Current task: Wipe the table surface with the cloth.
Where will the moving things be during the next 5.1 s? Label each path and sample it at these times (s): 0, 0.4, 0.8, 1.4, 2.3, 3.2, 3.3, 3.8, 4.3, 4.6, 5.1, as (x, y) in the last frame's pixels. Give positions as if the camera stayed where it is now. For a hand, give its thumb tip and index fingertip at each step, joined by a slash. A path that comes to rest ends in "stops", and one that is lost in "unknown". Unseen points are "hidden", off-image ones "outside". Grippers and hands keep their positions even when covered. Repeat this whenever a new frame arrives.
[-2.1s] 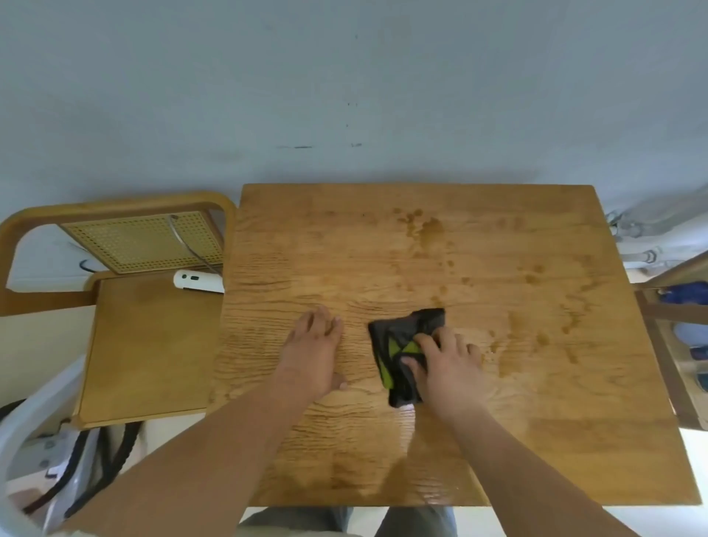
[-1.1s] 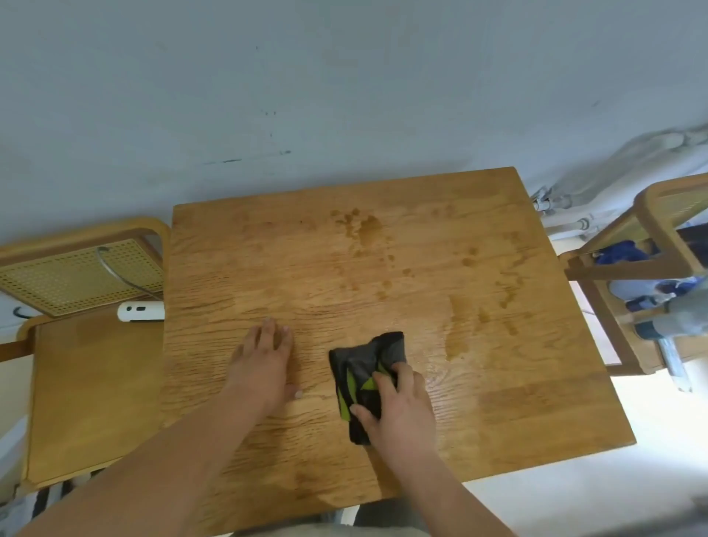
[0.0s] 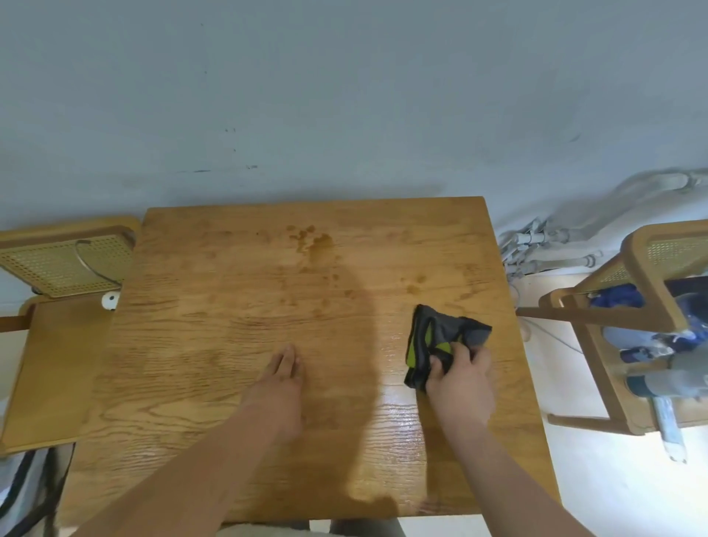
dark gray and green cloth: (441, 344) (432, 382) (402, 402) (417, 428) (501, 394) (292, 377) (289, 351) (276, 348) (289, 278) (276, 326) (255, 253)
left hand: (304, 413)/(298, 350) (300, 412)/(298, 351) (284, 403)/(296, 352) (284, 408)/(294, 352) (290, 413)/(297, 354) (238, 337)/(232, 276) (240, 337)/(231, 272) (241, 337)/(232, 274) (234, 334)/(233, 275) (232, 302)/(230, 240) (238, 304)/(238, 245)
right hand: (438, 360)/(456, 351) (439, 395)/(448, 375) (405, 416)/(417, 395) (417, 434)/(435, 425) (495, 400)/(517, 412) (289, 404)/(301, 378) (292, 370)/(303, 348) (273, 358)/(289, 348) (281, 282)/(300, 278) (267, 340)/(289, 329) (257, 277)/(259, 259)

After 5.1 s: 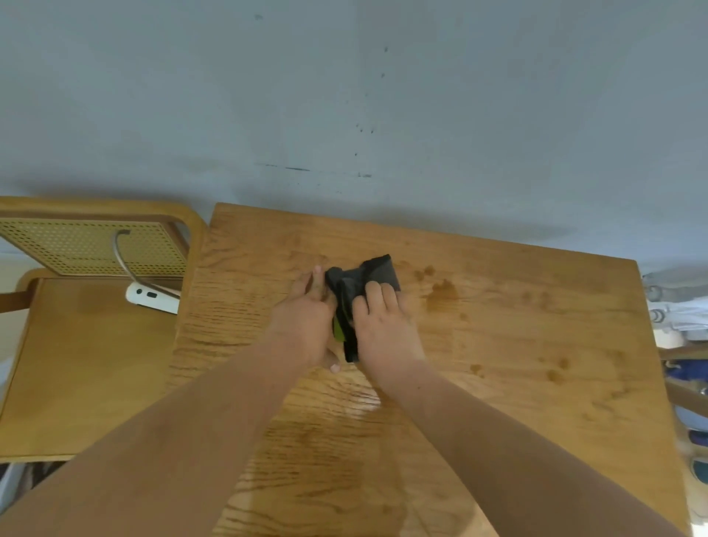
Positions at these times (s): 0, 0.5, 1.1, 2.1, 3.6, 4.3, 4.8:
dark gray and green cloth: (362, 299) (448, 268) (461, 270) (471, 270) (454, 436) (513, 354) (569, 334)
left hand: (338, 367)/(337, 282) (337, 361)/(333, 274) (336, 359)/(335, 274) (337, 360)/(334, 275) (448, 421)/(471, 375) (525, 384)/(522, 341) (578, 361)/(574, 322)
right hand: (362, 332)/(366, 308) (442, 288)/(455, 274) (453, 285)/(471, 284) (468, 280)/(477, 277) (462, 447)/(452, 422) (642, 444)/(660, 423) (642, 438)/(667, 418)

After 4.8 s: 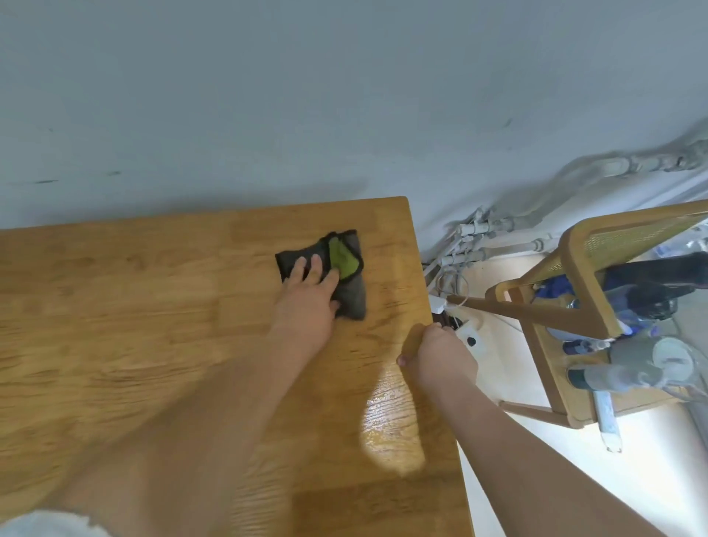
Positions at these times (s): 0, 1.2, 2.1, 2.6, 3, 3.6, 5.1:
dark gray and green cloth: (325, 276) (355, 276) (368, 304) (287, 291) (367, 212) (372, 250) outside
left hand: (335, 298)/(332, 263) (377, 310)/(382, 266) (376, 335)/(391, 303) (289, 316)/(306, 289) (383, 229)/(390, 205) (375, 273)/(392, 250) outside/(314, 528)
right hand: (402, 355)/(434, 331) (408, 357)/(425, 339) (406, 354)/(426, 306) (389, 303)/(427, 242) (395, 295)/(425, 248) (392, 295)/(425, 236) outside

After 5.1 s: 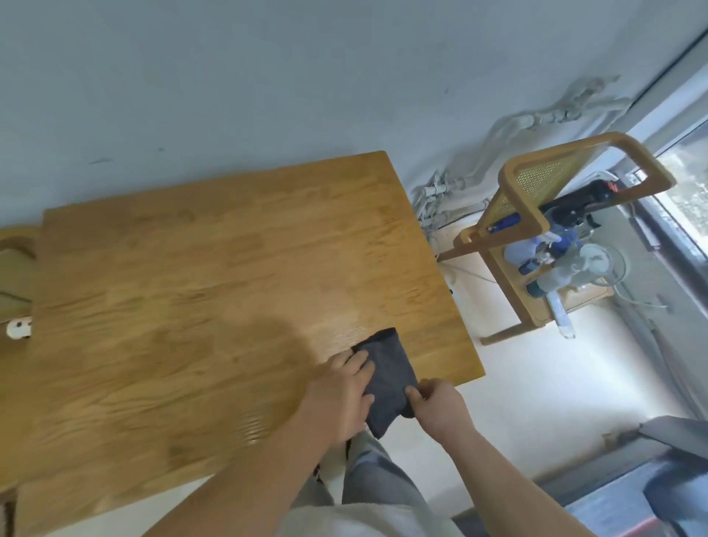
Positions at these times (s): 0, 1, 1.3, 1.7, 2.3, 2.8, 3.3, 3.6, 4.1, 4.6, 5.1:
dark gray and green cloth: (383, 379) (408, 346) (397, 339) (404, 338) (349, 352) (308, 373) (328, 390) (183, 418) (65, 446) (44, 401) (65, 361)
left hand: (370, 391)/(369, 355) (380, 328)/(375, 300) (423, 353)/(416, 317) (442, 359)/(429, 315) (383, 357)/(359, 329) (328, 390)/(315, 358) (339, 409)/(337, 375) (218, 424)/(197, 391) (86, 475)/(87, 435) (72, 419)/(65, 383) (96, 374)/(89, 340)
right hand: (410, 391)/(416, 411) (478, 332)/(474, 339) (461, 361)/(460, 342) (484, 346)/(466, 336) (475, 354)/(468, 344) (434, 348)/(423, 330) (373, 355)/(356, 339) (324, 374)/(308, 351) (210, 403)/(206, 367) (193, 377)/(185, 334) (200, 373)/(197, 314)

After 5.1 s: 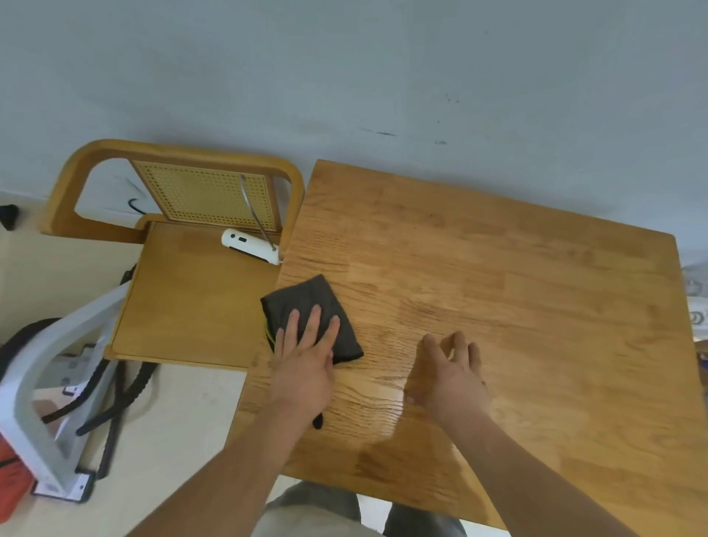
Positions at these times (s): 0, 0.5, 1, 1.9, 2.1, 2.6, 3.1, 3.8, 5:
dark gray and green cloth: (310, 322) (309, 313) (391, 337) (562, 372) (589, 381) (586, 369) (617, 379) (642, 311) (603, 302)
left hand: (328, 347)/(333, 313) (321, 339)/(328, 306) (399, 364)/(413, 327) (560, 394)/(583, 373) (597, 418)/(628, 384) (585, 407)/(616, 372) (611, 398)/(641, 382) (655, 342)/(674, 316) (583, 317)/(608, 318)
right hand: (411, 395)/(427, 333) (410, 386)/(428, 331) (527, 381)/(521, 364) (678, 423)/(692, 400) (698, 425)/(697, 409) (704, 429)/(692, 410) outside/(688, 420) outside/(696, 359) (645, 327)/(677, 303)

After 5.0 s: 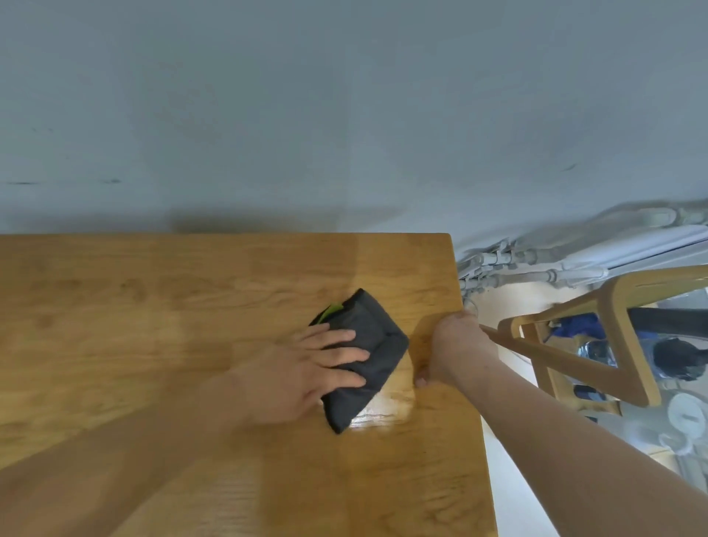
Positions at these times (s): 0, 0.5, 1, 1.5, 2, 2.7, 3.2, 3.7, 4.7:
dark gray and green cloth: (356, 357) (382, 420) (295, 498) (123, 443) (0, 436) outside (29, 261) (59, 284) (319, 254)
left hand: (330, 386)/(362, 378) (375, 468)/(403, 446) outside/(327, 514) (135, 495)/(159, 454) outside/(22, 464) outside/(8, 273) (23, 290)/(50, 270) (67, 314)/(86, 288) (324, 275)/(337, 257)
right hand: (412, 373)/(455, 323) (427, 385)/(451, 316) (355, 461)/(355, 415) (201, 448)/(218, 392) (85, 416)/(101, 321) (95, 404)/(105, 312) (99, 394)/(102, 294) (124, 341)/(150, 299) (416, 327)/(463, 270)

